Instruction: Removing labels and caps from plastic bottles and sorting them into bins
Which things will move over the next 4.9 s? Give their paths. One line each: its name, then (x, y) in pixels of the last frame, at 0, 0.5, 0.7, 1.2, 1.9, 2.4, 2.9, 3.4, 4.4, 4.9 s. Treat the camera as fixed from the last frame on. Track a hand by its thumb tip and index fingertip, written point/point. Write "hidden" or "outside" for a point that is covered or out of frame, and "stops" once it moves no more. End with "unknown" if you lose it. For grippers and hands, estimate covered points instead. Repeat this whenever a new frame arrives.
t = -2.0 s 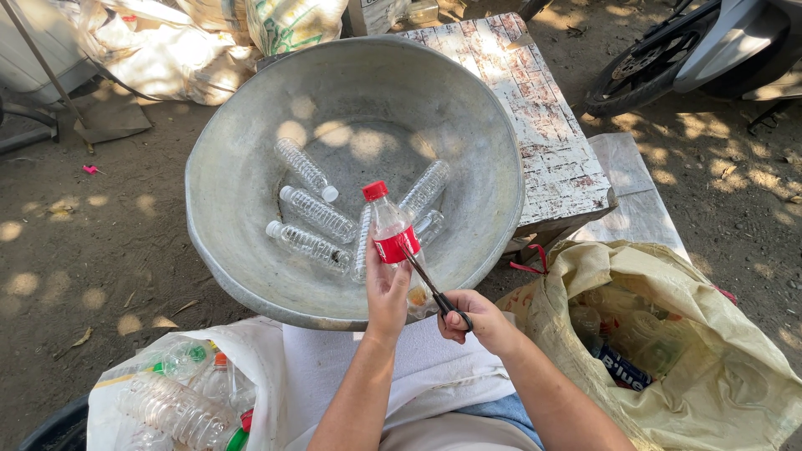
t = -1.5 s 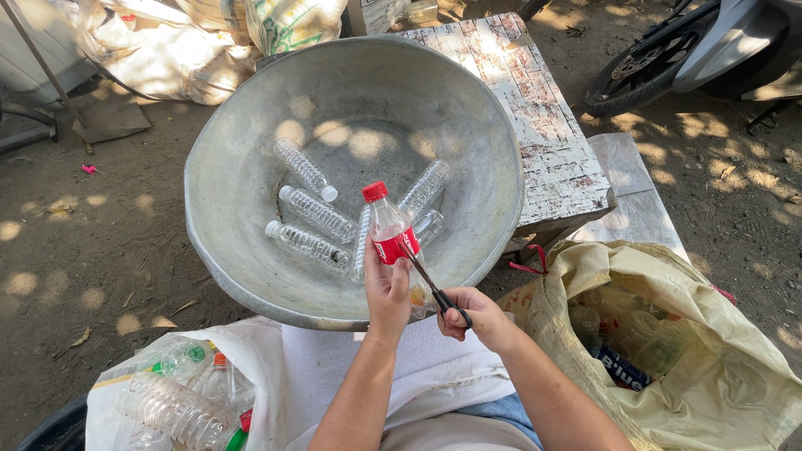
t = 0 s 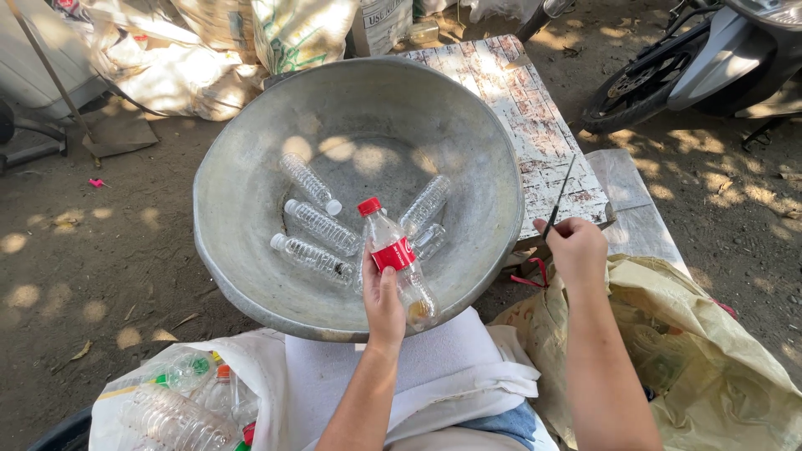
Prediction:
clear bottle with red cap: (397, 263) (399, 252) (395, 252) (389, 243) (399, 240) (397, 241) (397, 249) stops
red Coca-Cola label: (393, 256) (396, 247) (392, 245) (387, 236) (399, 240) (397, 243) (398, 251) (398, 256) stops
left hand: (391, 268)/(372, 241) (406, 264)/(373, 233) (399, 260)/(368, 230) (391, 251)/(365, 224) (398, 254)/(394, 248) (390, 254)/(387, 253) (379, 261)/(380, 262) (375, 263)/(375, 267) (380, 261)/(376, 269) (380, 258)/(376, 269)
right hand: (537, 227)/(551, 239) (520, 219)/(518, 216) (517, 218)/(520, 216) (398, 273)/(414, 213) (391, 275)/(421, 225) (392, 280)/(419, 229) (393, 285)/(415, 229) (394, 291)/(412, 232) (393, 296)/(408, 238) (395, 296)/(412, 239)

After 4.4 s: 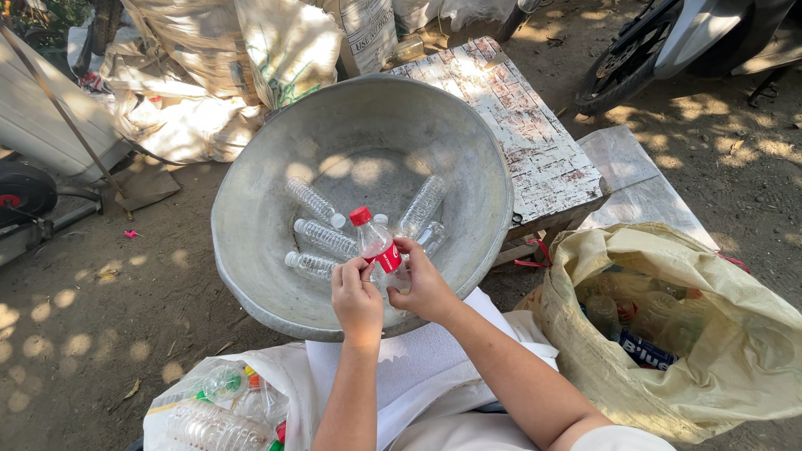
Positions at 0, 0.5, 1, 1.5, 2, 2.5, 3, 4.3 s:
left hand: (369, 263)/(367, 271) (368, 260)/(366, 271) (361, 260)/(362, 267) (354, 261)/(357, 264) (380, 267)/(365, 247) (382, 265)/(370, 245) (382, 263)/(384, 255) (379, 266)/(368, 245)
right hand: (388, 294)/(394, 239) (390, 293)/(397, 239) (392, 292)/(400, 239) (394, 293)/(399, 239) (396, 287)/(403, 234) (389, 280)/(403, 230) (388, 276)/(404, 232) (395, 272)/(398, 229)

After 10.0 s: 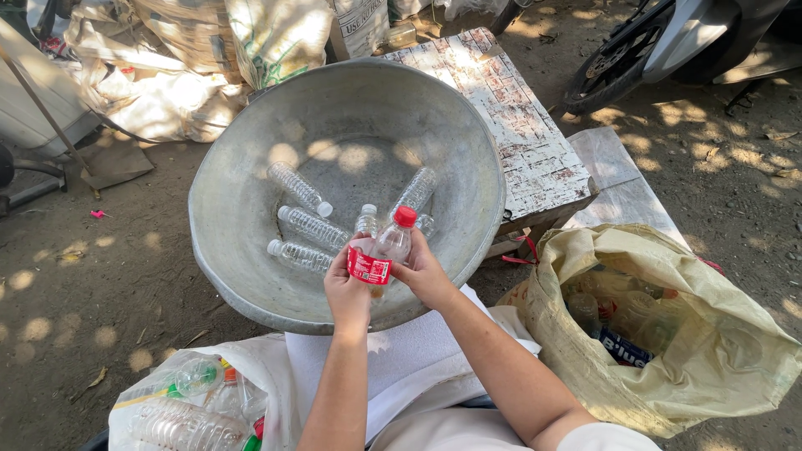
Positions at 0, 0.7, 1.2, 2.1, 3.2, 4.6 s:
right hand: (385, 266)/(400, 219) (383, 262)/(396, 221) (389, 249)/(399, 219) (393, 247)/(403, 218) (396, 247)/(403, 218) (400, 242)/(408, 214)

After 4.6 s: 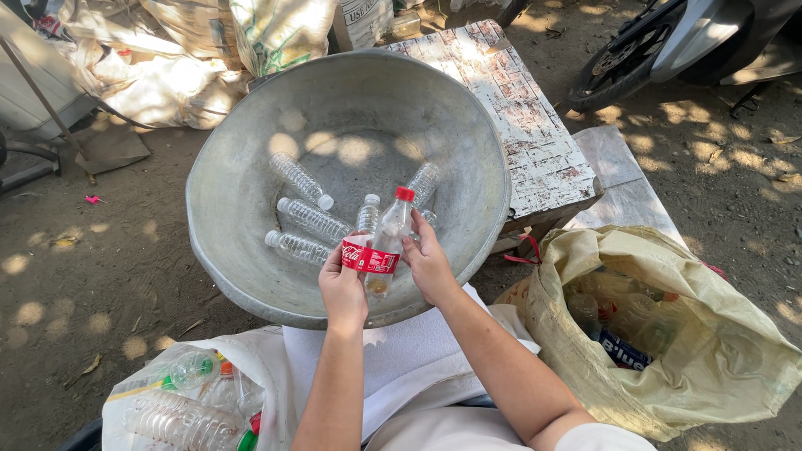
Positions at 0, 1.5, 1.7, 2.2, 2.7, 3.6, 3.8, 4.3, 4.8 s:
red Coca-Cola label: (368, 259) outside outside outside outside hidden hidden hidden hidden
left hand: (352, 245)/(353, 236) outside outside outside outside (231, 352)/(225, 325) (441, 298)/(420, 250) (695, 318)/(695, 282) (647, 300)/(636, 283)
right hand: (404, 237)/(413, 209) outside outside outside outside (212, 324)/(197, 305) (400, 226)/(391, 210) (640, 307)/(638, 305) (635, 289)/(622, 287)

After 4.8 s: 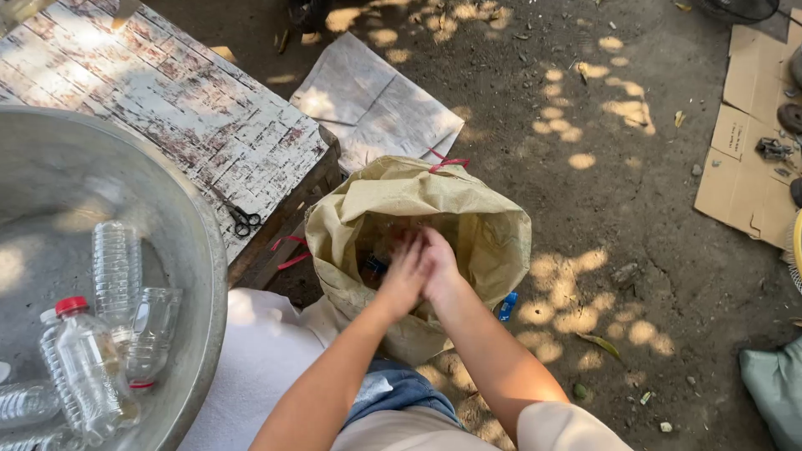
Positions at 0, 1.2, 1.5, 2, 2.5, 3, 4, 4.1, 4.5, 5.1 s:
water bottle with blue label and white cap: hidden hidden hidden hidden hidden (385, 290) (77, 446) outside (35, 444) (55, 434)
left hand: (431, 257)/(421, 234) (385, 211)/(381, 211) (401, 227)/(391, 224) (392, 214)/(381, 215) (396, 221)/(381, 223) (381, 297)/(366, 278) outside outside outside outside/(3, 446)
right hand: (430, 229)/(420, 231) (383, 216)/(389, 205) (376, 203)/(384, 193) (395, 212)/(402, 205) (398, 226)/(404, 221) (407, 310)/(409, 287) (129, 428)/(112, 381) (83, 440)/(72, 390) outside/(55, 389) (104, 393)/(74, 385)

